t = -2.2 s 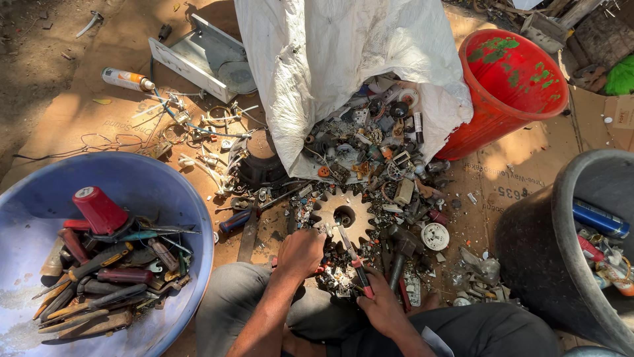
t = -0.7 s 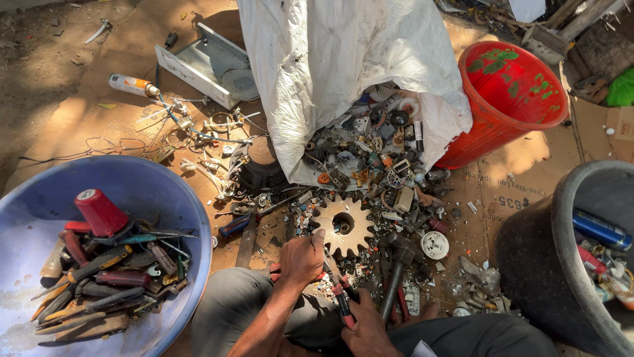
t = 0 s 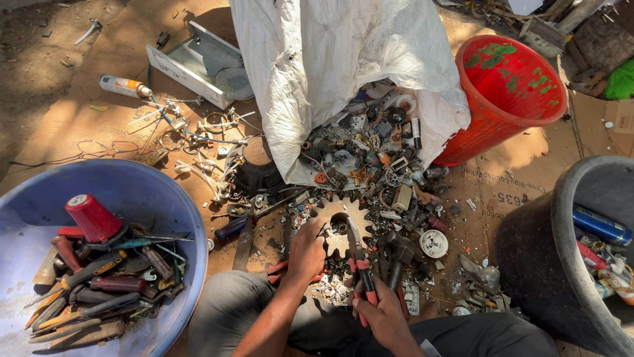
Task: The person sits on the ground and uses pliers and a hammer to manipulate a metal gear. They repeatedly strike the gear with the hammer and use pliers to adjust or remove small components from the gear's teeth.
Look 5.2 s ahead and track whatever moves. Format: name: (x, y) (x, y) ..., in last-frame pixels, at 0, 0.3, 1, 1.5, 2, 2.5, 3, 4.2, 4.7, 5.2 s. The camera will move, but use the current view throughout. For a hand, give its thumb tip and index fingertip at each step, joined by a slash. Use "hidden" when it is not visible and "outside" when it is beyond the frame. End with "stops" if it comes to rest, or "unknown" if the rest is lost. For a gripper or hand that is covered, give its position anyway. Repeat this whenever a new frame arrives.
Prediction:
red and black handled pliers: (359, 265) (349, 263) (346, 234) (366, 240) (366, 226) (341, 242) (340, 244) (365, 235) (356, 252) (354, 253)
small round grey metal component: (325, 228) (316, 231) (317, 234) (321, 230) (321, 232) (313, 234) (310, 237) (322, 230) (324, 236) (359, 273)
left hand: (321, 235)/(324, 218) (307, 240)/(312, 223) (307, 244)/(312, 224) (313, 237)/(314, 234) (313, 240)/(312, 226) (315, 241)/(313, 233) (308, 246)/(309, 241) (318, 245)/(313, 242) (322, 245)/(317, 240) (357, 291)/(351, 282)
right hand: (356, 302)/(357, 293) (344, 297)/(344, 286) (355, 261)/(358, 228) (359, 251)/(372, 225) (361, 261)/(368, 233) (347, 276)/(349, 251) (345, 273)/(354, 239) (355, 260)/(370, 226) (349, 283)/(367, 256) (368, 278)/(363, 271)

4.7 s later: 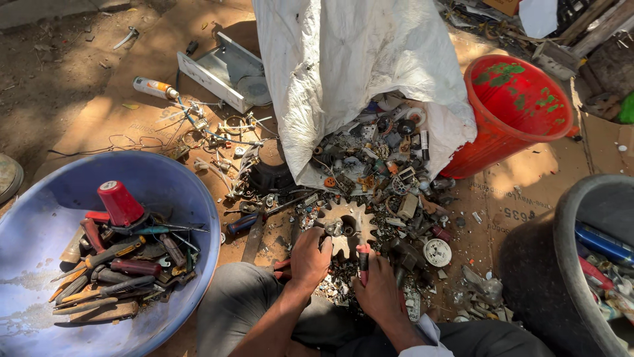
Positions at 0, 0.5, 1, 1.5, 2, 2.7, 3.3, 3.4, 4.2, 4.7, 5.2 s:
red and black handled pliers: (363, 250) (360, 251) (360, 251) (360, 251) (360, 251) (356, 254) (394, 248) (390, 262) (341, 267) (338, 277) (339, 270)
small round grey metal component: (332, 229) (363, 266) (347, 263) (358, 263) (441, 216) hidden hidden hidden hidden hidden hidden
copper wire coil ring: (367, 183) (367, 183) (367, 183) (367, 183) (367, 183) (367, 183) (367, 183) (367, 183) (367, 183) (355, 186) (340, 188)
left hand: (329, 237)/(325, 233) (360, 283)/(355, 274) (342, 271)/(339, 269) (357, 273)/(362, 253) (317, 238)/(312, 230) (310, 232)/(314, 236) (312, 227)/(316, 230) (320, 216)/(322, 221) (346, 172)/(343, 172) (352, 175)/(347, 176) (335, 192)/(333, 188)
right hand: (354, 278)/(373, 253) (372, 272)/(368, 265) (476, 338)/(484, 328) outside/(481, 345) (436, 217)/(433, 214) (353, 267)/(367, 241) (399, 263)/(395, 248) (390, 270)/(382, 265) (339, 284)/(341, 283) (340, 291)/(341, 280) (342, 295)/(350, 284)

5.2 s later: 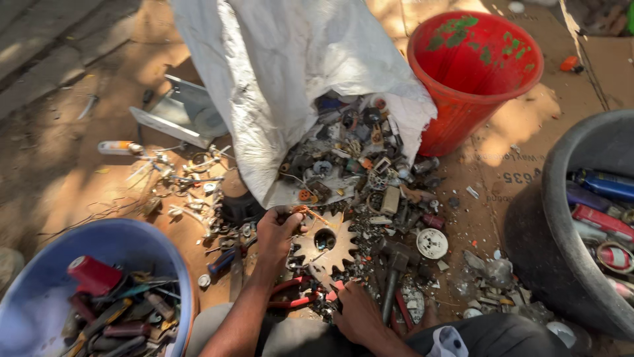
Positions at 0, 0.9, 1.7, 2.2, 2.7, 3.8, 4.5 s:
red and black handled pliers: (333, 289) (332, 292) (334, 321) (333, 310) (333, 302) (333, 311) (331, 305)
copper wire coil ring: (301, 210) (232, 212) (300, 277) (298, 274) (300, 274) (290, 270) (299, 267)
left hand: (297, 215)/(296, 211) (236, 207)/(232, 207) (297, 273)/(299, 276) (300, 269)/(302, 273) (301, 269)/(302, 274) (280, 259)/(284, 251) (301, 265)/(298, 262)
right hand: (336, 318)/(344, 303) (335, 322)/(336, 305) (340, 355)/(337, 336) (339, 343)/(334, 322) (339, 328)/(334, 300) (341, 348)/(334, 325) (332, 341)/(325, 321)

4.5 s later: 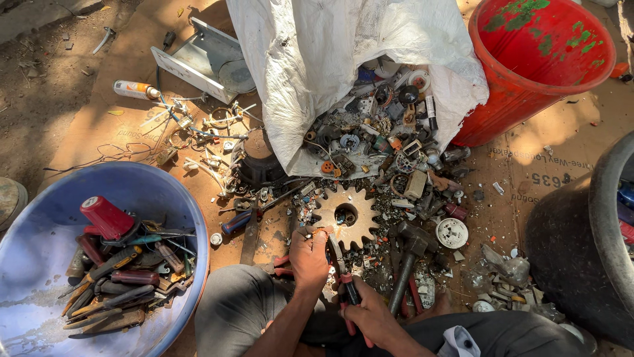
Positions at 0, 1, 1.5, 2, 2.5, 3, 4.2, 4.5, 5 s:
red and black handled pliers: (345, 277) (346, 272) (344, 278) (337, 285) (351, 269) (350, 271) (342, 263) (340, 265) (351, 274)
copper wire coil ring: (319, 235) (318, 237) (320, 236) (289, 227) (306, 220) (310, 223) (544, 243) outside hidden
left hand: (321, 233)/(318, 231) (320, 235)/(317, 236) (315, 232)/(323, 230) (281, 220)/(287, 217) (281, 218)/(309, 214) (292, 222)/(308, 217) (526, 249)/(542, 217) outside (321, 226)/(321, 205)
right hand: (343, 311)/(338, 291) (352, 302)/(353, 284) (347, 309)/(335, 293) (349, 322)/(328, 295) (353, 301)/(350, 286) (353, 302)/(349, 289) (340, 301)/(337, 285) (341, 306)/(338, 291) (345, 310)/(345, 296)

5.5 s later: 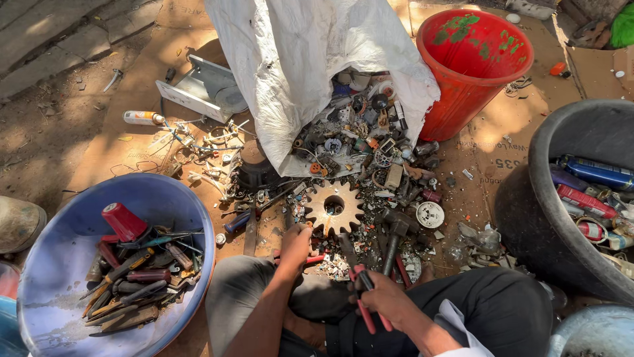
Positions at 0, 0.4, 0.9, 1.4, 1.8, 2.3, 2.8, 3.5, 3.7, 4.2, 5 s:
red and black handled pliers: (356, 270) (362, 258) (355, 256) (357, 265) (356, 263) (353, 259) (352, 269) stops
small copper wire piece: hidden hidden hidden hidden hidden (287, 191) (345, 249) (347, 251) (345, 248) (348, 254) (350, 254)
left hand: (311, 228)/(313, 229) (321, 228)/(320, 232) (294, 199)/(292, 190) (251, 163)/(248, 156) (252, 160)/(248, 153) (283, 194)/(285, 185) (335, 251)/(336, 241) (344, 253)/(347, 248) (336, 249)/(341, 247) (344, 250)/(346, 250) (347, 258)/(350, 257)
right hand: (361, 298)/(354, 283) (362, 283)/(358, 273) (351, 278)/(356, 279) (353, 289)/(358, 282) (352, 288)/(357, 280) (349, 267)/(359, 262) (353, 255)/(348, 247) (357, 252)/(354, 240) (359, 250)/(354, 242) (355, 256)/(351, 251) (357, 255)/(353, 247)

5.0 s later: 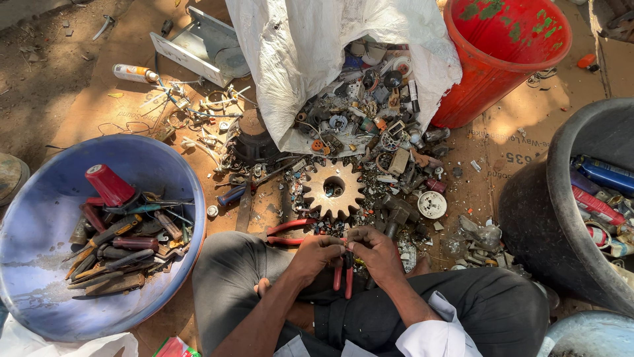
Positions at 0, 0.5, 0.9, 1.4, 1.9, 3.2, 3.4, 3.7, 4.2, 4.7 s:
red and black handled pliers: (344, 259) (344, 259) (346, 249) (346, 248) (331, 249) (344, 250) (352, 255) (352, 248) (338, 246) (338, 241)
small copper wire piece: (345, 243) (332, 213) (324, 199) (322, 198) (315, 196) (321, 200) (320, 200) (319, 201) stops
left hand: (341, 246)/(345, 246) (331, 216)/(331, 214) (320, 202)/(320, 200) (316, 200)/(318, 196) (315, 198)/(319, 196) (320, 203)/(323, 199) (319, 204)/(320, 201) (319, 202)/(318, 202) (317, 201)/(319, 203) (320, 203)/(323, 207)
right hand: (352, 244)/(349, 236) (356, 241)/(356, 233) (339, 252)/(356, 242) (343, 248)/(359, 238) (321, 252)/(319, 244) (339, 260)/(353, 242) (360, 277)/(357, 258) (355, 286)/(352, 262) (348, 285)/(337, 266) (344, 279)/(341, 267)

